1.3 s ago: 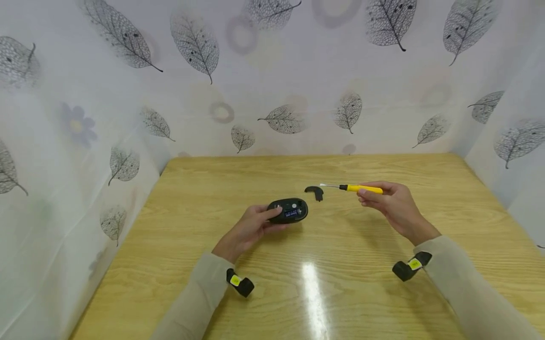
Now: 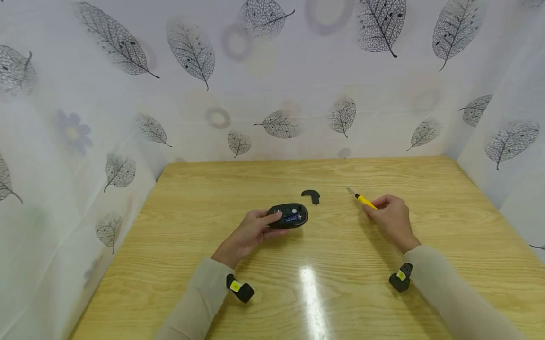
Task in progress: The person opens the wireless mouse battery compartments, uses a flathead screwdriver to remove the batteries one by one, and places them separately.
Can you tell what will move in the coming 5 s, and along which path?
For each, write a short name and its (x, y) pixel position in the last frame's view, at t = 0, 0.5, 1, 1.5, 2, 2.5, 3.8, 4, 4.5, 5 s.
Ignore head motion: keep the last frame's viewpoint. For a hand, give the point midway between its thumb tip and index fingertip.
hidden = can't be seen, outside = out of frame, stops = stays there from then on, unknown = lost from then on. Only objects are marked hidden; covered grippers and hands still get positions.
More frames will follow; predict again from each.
right hand: (367, 207) (366, 212) (363, 216) (360, 218) (362, 215) (355, 195) (307, 216) stops

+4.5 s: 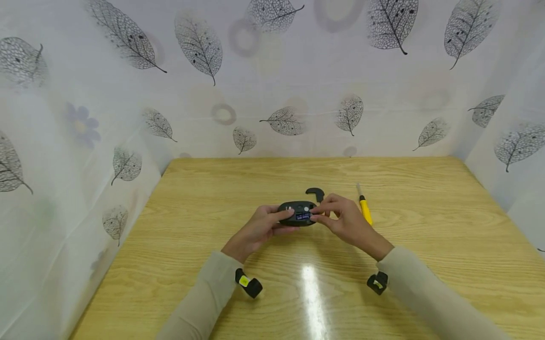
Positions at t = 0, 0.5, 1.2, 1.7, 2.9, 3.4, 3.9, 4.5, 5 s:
black wireless mouse: (297, 213) (297, 213) (295, 212) (293, 214) (291, 221) (292, 225) stops
dark blue battery: (304, 216) (305, 215) (307, 213) (316, 205) (340, 200) stops
left hand: (292, 210) (292, 210) (291, 210) (287, 212) (287, 218) (289, 222) stops
right hand: (311, 217) (310, 216) (311, 214) (319, 205) (343, 199) (341, 200) stops

